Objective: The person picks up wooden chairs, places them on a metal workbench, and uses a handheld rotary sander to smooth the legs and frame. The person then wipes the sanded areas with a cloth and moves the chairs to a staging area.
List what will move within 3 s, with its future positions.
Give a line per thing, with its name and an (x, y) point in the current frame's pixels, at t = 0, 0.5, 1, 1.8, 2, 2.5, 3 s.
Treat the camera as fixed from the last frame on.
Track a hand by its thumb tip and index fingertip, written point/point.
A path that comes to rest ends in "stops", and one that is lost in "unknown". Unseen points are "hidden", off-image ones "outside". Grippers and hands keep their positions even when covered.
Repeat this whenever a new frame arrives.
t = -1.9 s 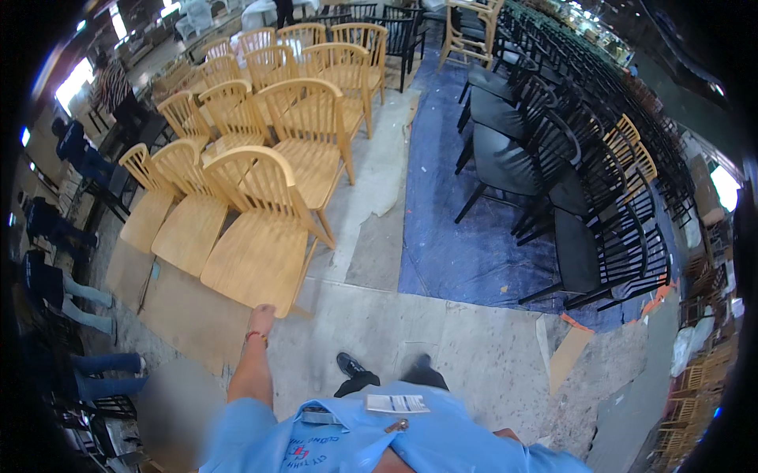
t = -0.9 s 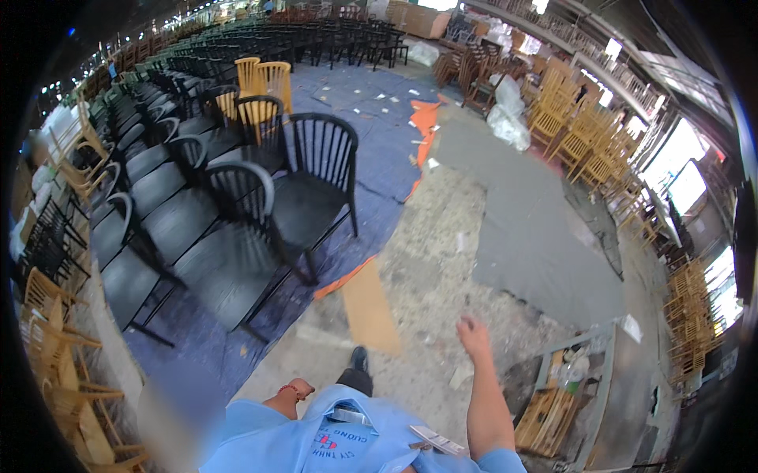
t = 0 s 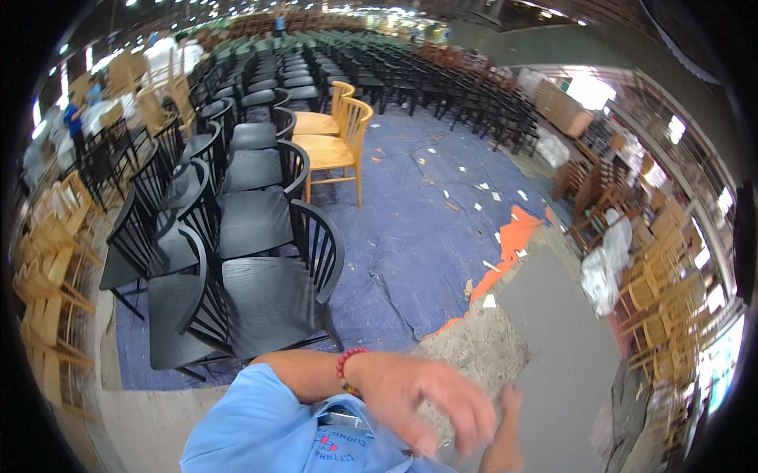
light wooden spindle-back chair: (332, 150) (332, 150) (332, 150) (333, 139) (337, 142) (351, 139) (390, 137)
left hand: (436, 452)/(460, 456) (426, 151)/(437, 151) (401, 94)/(409, 100) (346, 74)/(349, 76) (326, 108)/(324, 111) (316, 126)/(313, 127) (339, 112)/(336, 112)
right hand: (504, 386)/(503, 385) (465, 279)/(467, 281) (441, 246)/(442, 251) (381, 116)/(377, 129) (382, 115)/(375, 128) (396, 120)/(392, 123) (427, 118)/(426, 125)

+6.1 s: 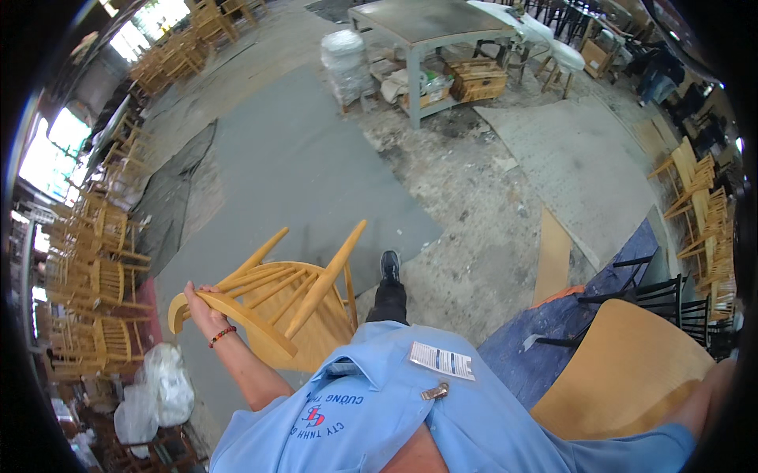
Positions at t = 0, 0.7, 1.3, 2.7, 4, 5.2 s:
light wooden spindle-back chair: (284, 310) (330, 155) (356, 129) stops
left hand: (187, 282)/(199, 290) (327, 89)/(327, 96) (377, 43)/(359, 43) outside outside outside

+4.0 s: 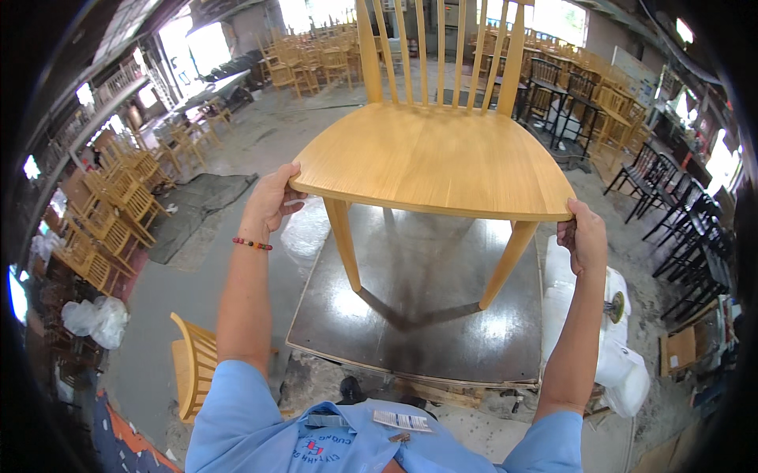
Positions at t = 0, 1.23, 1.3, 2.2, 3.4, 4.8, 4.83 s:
light wooden spindle-back chair: (436, 160) (533, 406) (552, 437) hidden (667, 383) (684, 369) (684, 369)
handheld rotary sander: (612, 310) (612, 310) (612, 310) (612, 310) (612, 310) (695, 357) (697, 365)
left hand: (298, 163)/(305, 172) (408, 456)/(411, 421) (378, 418)/(381, 382) unknown

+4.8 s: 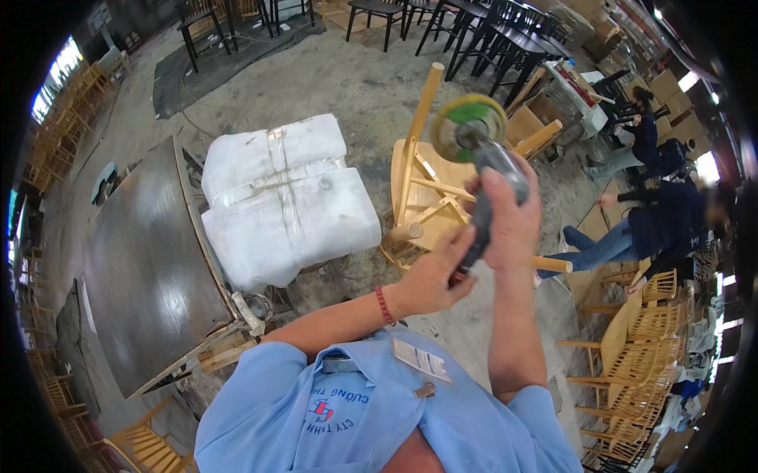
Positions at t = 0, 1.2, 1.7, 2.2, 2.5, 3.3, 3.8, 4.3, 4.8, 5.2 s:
light wooden spindle-back chair: (432, 195) (437, 185) (439, 183) (460, 200) (469, 200) (469, 183) (470, 158) (460, 167) (454, 190) (452, 181)
handheld rotary sander: (488, 166) (445, 237) (473, 219) (629, 299) (589, 278) (624, 195) (581, 115) (591, 127) (527, 60) (464, 47)
left hand: (460, 277)/(467, 231) (431, 242)/(427, 226) (430, 240)/(425, 228) (446, 280)/(438, 256) (539, 272)/(541, 258) (520, 221)/(517, 202) (554, 145)/(553, 137) (553, 146)/(550, 139) (427, 122)/(410, 120) (444, 90)/(437, 87)
right hand: (486, 175)/(503, 155) (457, 249)/(472, 223) (483, 237)/(499, 214) (627, 306)/(633, 301) (590, 290)/(597, 274) (625, 207)/(630, 204) (584, 121)/(590, 123) (594, 133)/(601, 135) (533, 66)/(535, 62) (467, 47)/(472, 36)

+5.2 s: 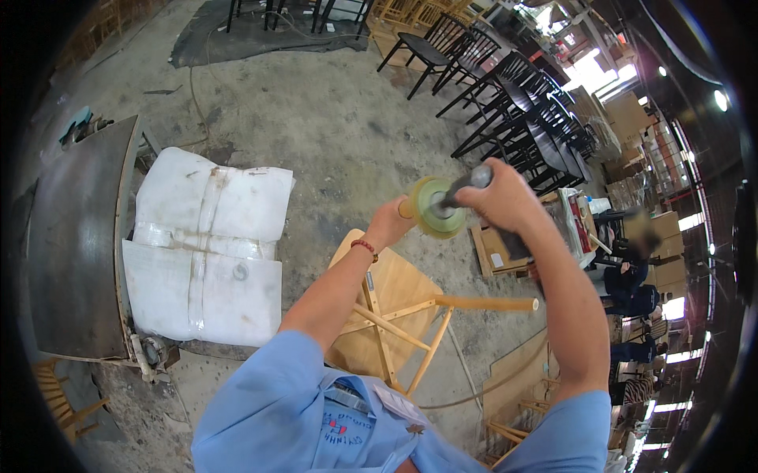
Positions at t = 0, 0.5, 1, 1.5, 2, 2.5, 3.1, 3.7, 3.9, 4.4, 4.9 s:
light wooden spindle-back chair: (381, 313) (384, 314) (382, 316) (371, 323) (371, 323) (371, 323) (371, 323) (371, 323) (371, 323) (372, 314) (366, 322)
handheld rotary sander: (462, 195) (476, 205) (550, 300) outside (246, 420) (180, 245) (186, 240) stops
rolled whitish cloth: (141, 357) (141, 357) (141, 357) (141, 357) (141, 357) (141, 357) (139, 346) (223, 427) (252, 454) (286, 430) (296, 429)
left hand: (417, 216)/(413, 207) (422, 216)/(417, 209) (412, 220)/(405, 203) outside (280, 468)/(282, 439) (212, 272)/(208, 273) (152, 354)/(138, 347) (204, 405)/(208, 399) (248, 433)/(257, 441) (308, 395)/(308, 376) (309, 392)/(311, 375)
right hand: (467, 197)/(486, 172) (476, 197)/(490, 189) (557, 296)/(563, 280) outside/(536, 466) (324, 438)/(289, 376) (287, 446)/(290, 437) (326, 445)/(328, 441) (236, 432)/(234, 416) (263, 439)/(263, 428) (280, 420)/(300, 405) (292, 416)/(307, 404)

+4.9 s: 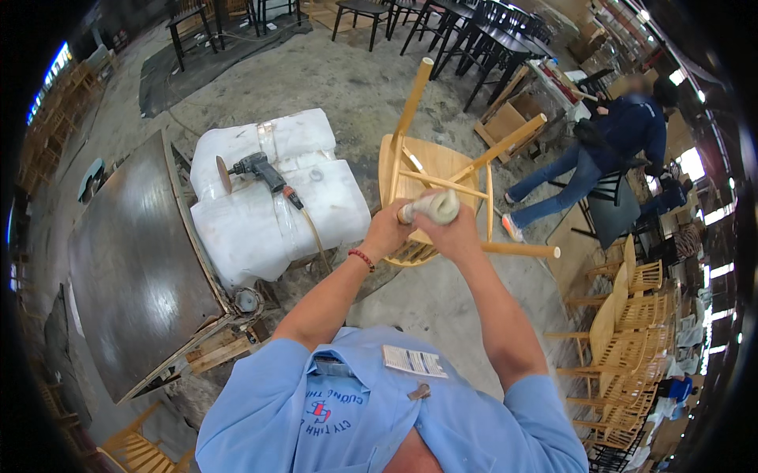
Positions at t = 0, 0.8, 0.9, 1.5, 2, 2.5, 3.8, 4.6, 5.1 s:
light wooden spindle-back chair: (432, 187) (439, 197) (442, 196) (438, 192) (446, 190) (446, 187) (425, 204) stops
rolled whitish cloth: (432, 209) (574, 261) (586, 262) (579, 242) (558, 114) (560, 121) (370, 137) (238, 298) (241, 309)
left hand: (421, 222)/(416, 206) (419, 217)/(409, 218) (417, 217)/(408, 218) (412, 227)/(405, 225) (402, 234)/(397, 230) (402, 235)/(396, 232) (361, 169)/(369, 176) (254, 303)/(243, 315) (250, 357)/(239, 372)
right hand: (422, 213)/(429, 197) (565, 258)/(572, 256) (567, 255)/(575, 254) (568, 239)/(571, 237) (549, 115)/(552, 118) (554, 119)/(556, 119) (373, 132)/(354, 124) (442, 245)/(437, 237) (382, 297)/(377, 294)

